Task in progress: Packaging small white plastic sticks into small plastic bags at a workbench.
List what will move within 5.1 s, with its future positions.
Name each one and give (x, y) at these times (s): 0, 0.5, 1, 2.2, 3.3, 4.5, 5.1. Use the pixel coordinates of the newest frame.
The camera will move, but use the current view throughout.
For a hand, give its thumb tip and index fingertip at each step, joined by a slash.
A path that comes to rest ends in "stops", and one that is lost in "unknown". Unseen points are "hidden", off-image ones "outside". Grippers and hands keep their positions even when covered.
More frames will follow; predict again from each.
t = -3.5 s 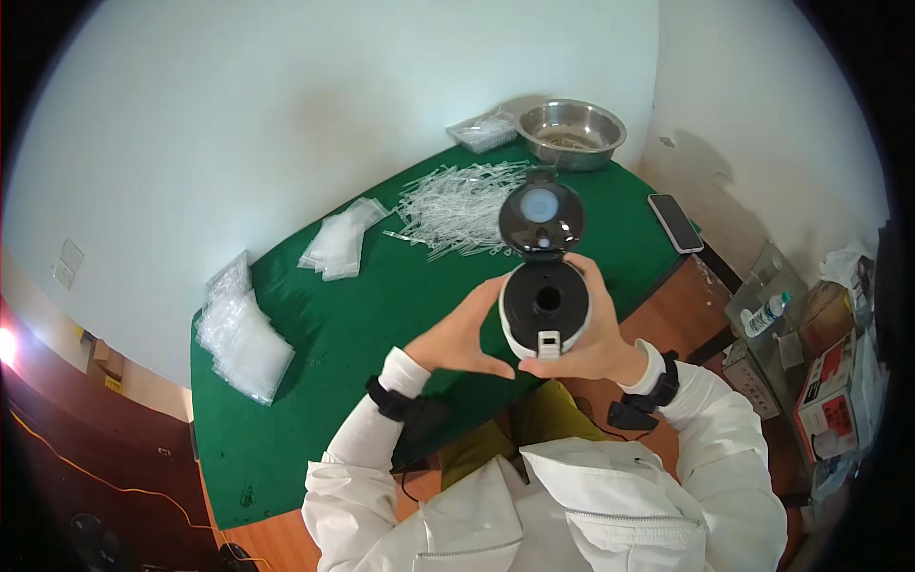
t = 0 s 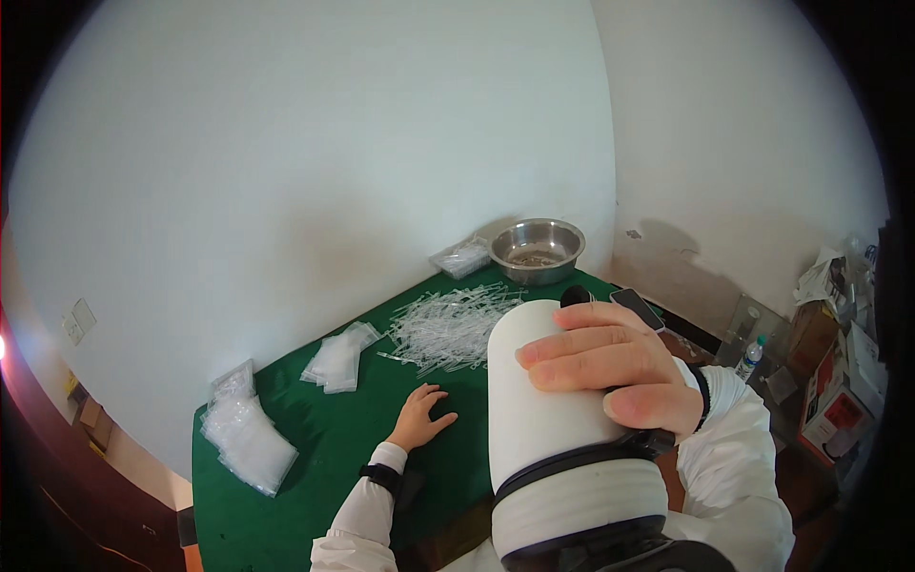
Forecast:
white flask with black flip lid: (569, 443) (574, 438) (575, 435) (559, 363) (550, 352) (544, 354) (635, 356)
right hand: (618, 414)/(540, 395) (625, 417)/(542, 391) (578, 412)/(576, 389) (544, 384)/(562, 327) (550, 354)/(548, 307) (549, 358)/(564, 303) (639, 374)/(663, 332)

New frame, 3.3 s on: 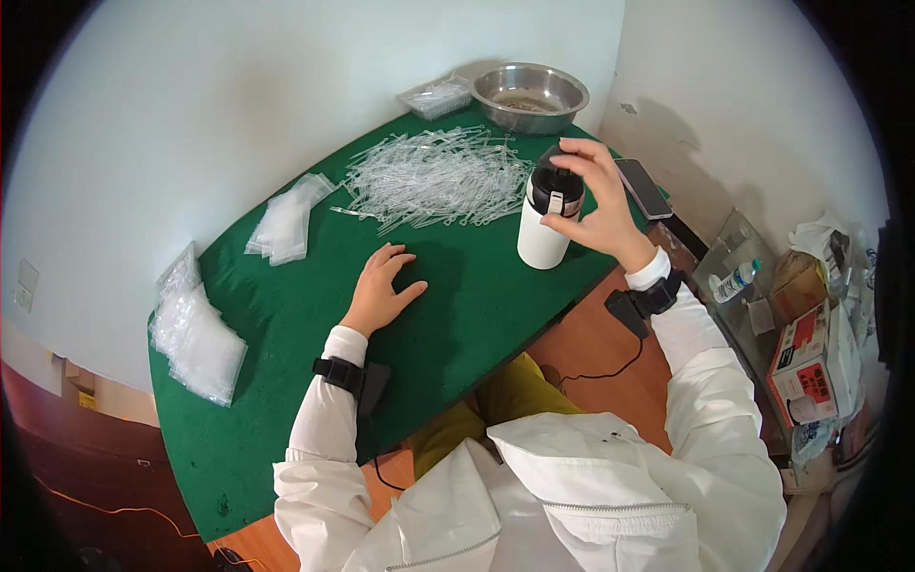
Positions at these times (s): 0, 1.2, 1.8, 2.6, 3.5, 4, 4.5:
white flask with black flip lid: (549, 217) (543, 217) (649, 242) (751, 308) (744, 312) (726, 303) (726, 303)
left hand: (420, 287)/(412, 258) (416, 285)/(410, 257) (391, 282)/(389, 261) (388, 286)/(376, 257) (391, 288)/(383, 257) unknown
right hand: (552, 220)/(558, 160) (548, 224)/(576, 159) (649, 265)/(678, 225) (741, 305)/(760, 315) (736, 312)/(749, 309) (755, 287)/(765, 280) (554, 194)/(542, 181)

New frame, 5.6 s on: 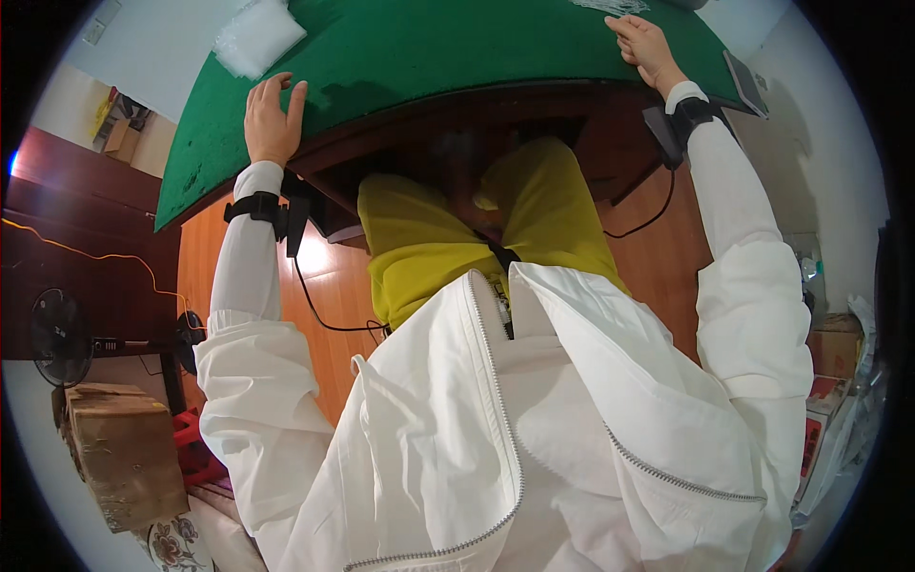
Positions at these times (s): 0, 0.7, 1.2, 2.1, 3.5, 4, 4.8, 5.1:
left hand: (301, 85)/(287, 77) (295, 86)/(281, 80) (283, 84)/(271, 83) (280, 98)/(273, 93) (287, 96)/(277, 89) (378, 191)/(367, 178) (381, 256)/(375, 259) (358, 189)/(350, 192)
right hand: (607, 19)/(622, 34) (603, 15)/(622, 30) (591, 12)/(605, 26) (598, 29)/(612, 43) (615, 34)/(628, 48) (634, 20)/(644, 39) (631, 24)/(639, 37) (631, 19)/(639, 33)

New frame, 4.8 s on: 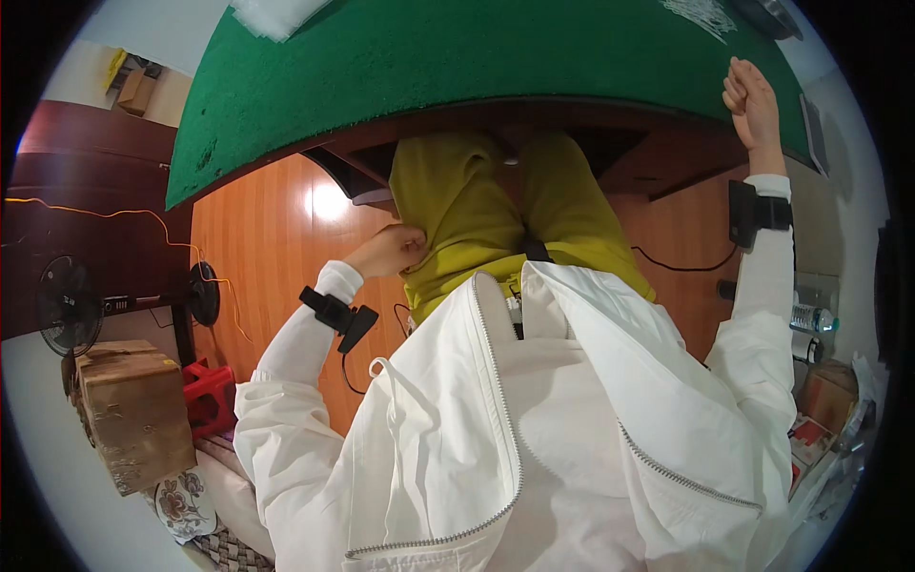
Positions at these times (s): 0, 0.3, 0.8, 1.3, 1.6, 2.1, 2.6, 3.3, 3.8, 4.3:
left hand: (421, 253)/(413, 255) (399, 174)/(389, 175) (444, 200)/(449, 186) (421, 123)/(422, 103) (434, 136)/(438, 115) (440, 137)/(445, 107) (438, 98)/(448, 52) outside outside outside
right hand: (736, 60)/(742, 78) (741, 58)/(746, 77) (733, 69)/(734, 81) (741, 71)/(745, 91) (747, 77)/(750, 95) (739, 67)/(742, 88) (736, 74)/(746, 101) outside outside outside

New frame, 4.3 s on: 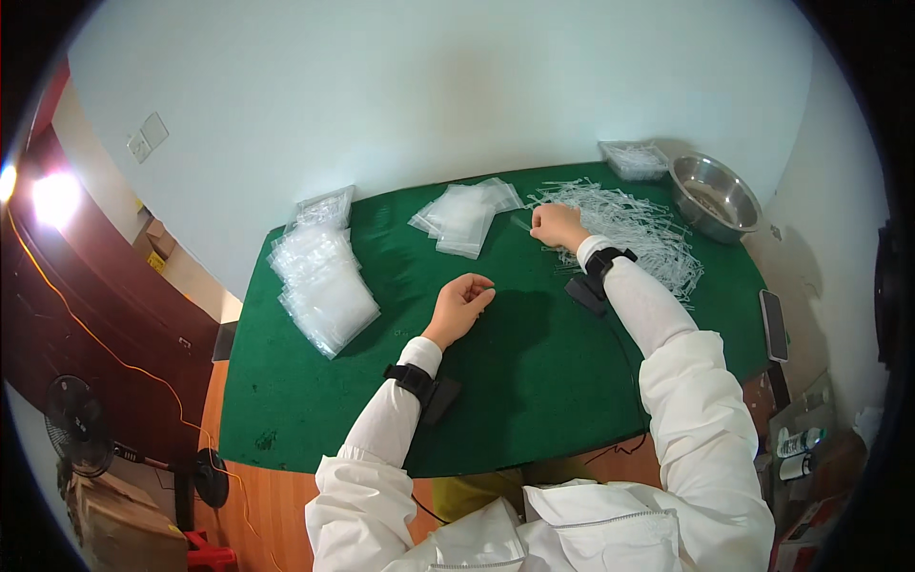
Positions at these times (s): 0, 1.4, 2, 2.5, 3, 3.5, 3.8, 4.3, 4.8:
small bunch of white plastic sticks: (526, 226) (472, 278) (418, 269) (439, 270) (451, 271) (472, 275) (477, 276) (478, 277) (443, 273)
white plastic stick: hidden hidden hidden (547, 253) (519, 251) (478, 280) hidden hidden hidden
left hand: (493, 292)/(491, 287) (469, 269)/(482, 274) (419, 265)/(432, 267) (441, 265)/(457, 268) (458, 271)/(470, 270) (471, 274)/(490, 269) (478, 277)/(500, 272) (485, 280)/(506, 277) (453, 269)/(470, 269)
right hand: (536, 234)/(542, 231) (481, 307)/(488, 310) (545, 261)/(546, 259) (536, 246)/(539, 249) (529, 261)/(528, 263) (492, 297)/(492, 305) (492, 297)/(493, 307) (490, 300)/(490, 312) (511, 279)/(512, 276)

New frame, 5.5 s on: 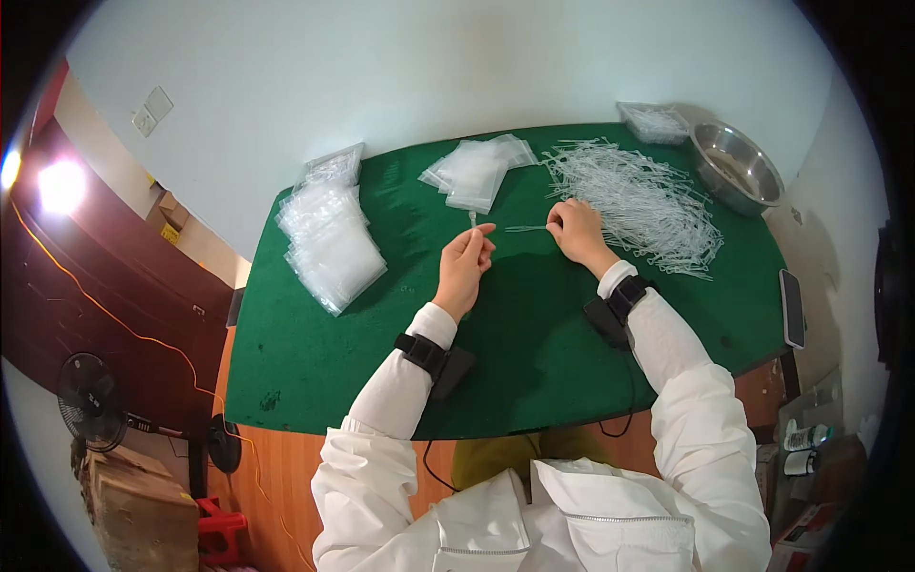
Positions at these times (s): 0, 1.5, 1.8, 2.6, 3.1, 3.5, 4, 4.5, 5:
small bunch of white plastic sticks: (473, 226) (464, 222) (450, 220) (511, 242) (511, 242) (496, 232) (438, 225) (446, 227) (456, 224)
left hand: (477, 229)/(492, 228) (463, 225)/(481, 225) (455, 223)/(471, 224) (509, 245)/(527, 255) (509, 245)/(529, 251) (499, 237)/(516, 243) (442, 225)/(458, 223) (451, 226)/(467, 227) (462, 228)/(476, 227)
right hand: (549, 226)/(554, 224) (559, 235)/(568, 232) (549, 220)/(555, 221) (523, 234)/(525, 226) (516, 235)/(512, 231) (542, 208)/(536, 202) (588, 208)/(591, 207) (577, 203)/(580, 204) (561, 206)/(567, 205)

